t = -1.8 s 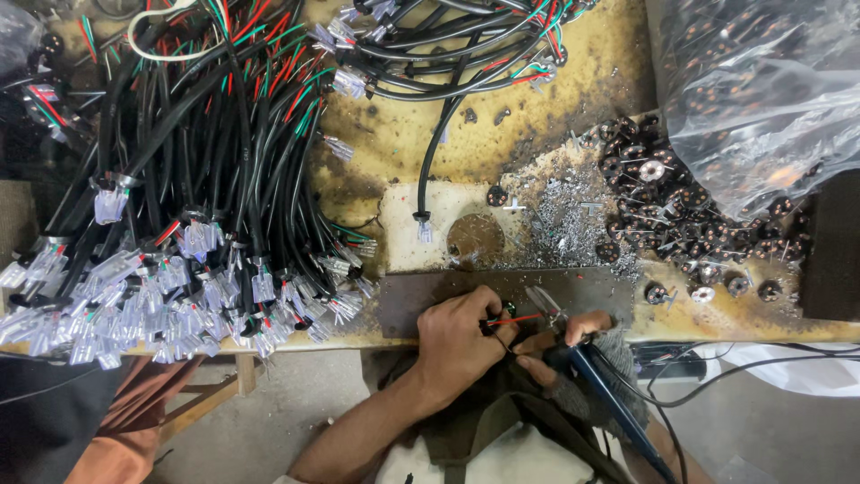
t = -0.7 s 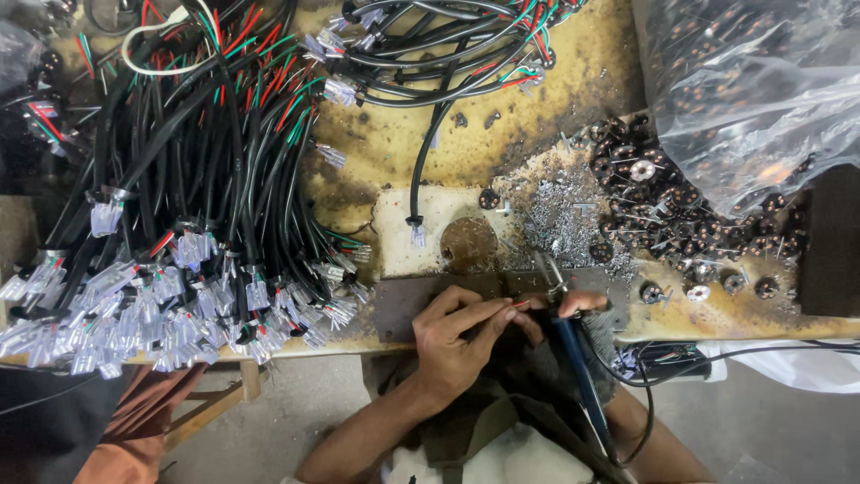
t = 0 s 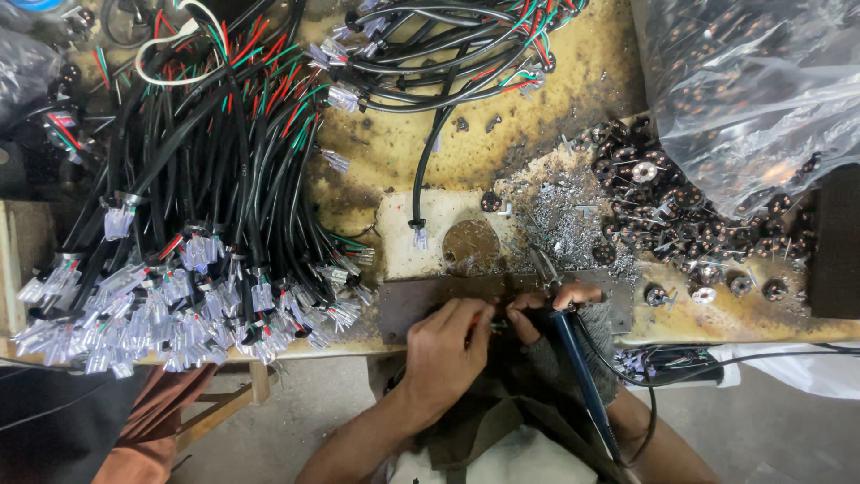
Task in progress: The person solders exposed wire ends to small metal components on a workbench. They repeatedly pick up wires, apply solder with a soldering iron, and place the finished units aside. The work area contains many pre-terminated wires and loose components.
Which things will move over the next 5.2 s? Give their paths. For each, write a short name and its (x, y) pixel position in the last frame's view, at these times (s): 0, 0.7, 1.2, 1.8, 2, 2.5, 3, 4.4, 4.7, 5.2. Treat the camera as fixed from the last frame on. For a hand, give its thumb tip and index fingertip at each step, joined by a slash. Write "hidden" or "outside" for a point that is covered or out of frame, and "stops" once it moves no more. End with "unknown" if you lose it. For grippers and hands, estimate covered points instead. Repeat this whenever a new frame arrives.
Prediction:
blue-handled soldering iron: (571, 347) (563, 353) (549, 354) (561, 355) (592, 388) (589, 402) (595, 402) (625, 308) (637, 209) (622, 299)
small round metal component: (500, 320) (498, 313) (499, 312) (500, 311) (502, 311) (506, 316) (505, 315) (504, 306) stops
left hand: (487, 309)/(484, 306) (491, 305)/(479, 310) (498, 327)/(496, 332) (497, 315)/(487, 310) (500, 316)/(488, 313) (503, 322)/(491, 313) (505, 320)/(492, 308) (502, 313)/(490, 302) stops
right hand: (515, 318)/(516, 314) (506, 336)/(521, 324) (508, 338)/(528, 313) (525, 333)/(554, 305) (549, 352)/(567, 345) (548, 360)/(561, 352) (549, 363)/(560, 355) (583, 256)/(599, 249) (659, 153)/(648, 158) (647, 244)/(623, 234)

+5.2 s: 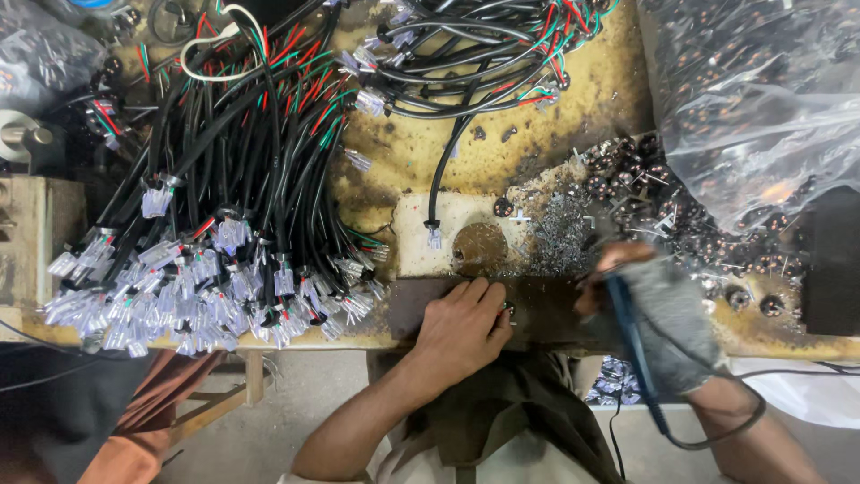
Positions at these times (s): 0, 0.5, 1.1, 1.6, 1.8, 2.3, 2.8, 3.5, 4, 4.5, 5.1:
blue-handled soldering iron: (623, 309) (551, 361) (574, 347) (571, 347) (564, 346) (553, 345) (611, 340) (605, 356) (592, 359) (586, 362) (565, 362)
black cable with clear connector: hidden hidden hidden hidden (475, 326) (454, 124) stops
black cable with clear connector: hidden hidden hidden hidden hidden hidden (510, 327) (479, 345) (461, 355) (466, 349) (441, 297)
small round metal component: hidden hidden hidden hidden hidden (511, 301) (515, 303) (522, 308) (522, 308) (519, 313) (476, 274)
left hand: (504, 317)/(493, 305) (504, 315)/(493, 306) (504, 319)/(493, 308) (503, 322)/(493, 312) (493, 332)/(460, 295) (279, 195)/(242, 171) (439, 362)/(469, 343) (508, 336)/(505, 327) (494, 330)/(486, 322) (499, 331)/(493, 324) (475, 281)/(462, 284)
right hand: (649, 257)/(627, 247) (556, 331)/(531, 306) (519, 315)/(542, 308) (519, 314)/(542, 309) (516, 316)/(534, 310) (508, 314)/(533, 302) (571, 305)/(591, 289) (544, 320)/(575, 302) (525, 332)/(557, 311) (520, 328)/(524, 326) (535, 342)/(552, 320)

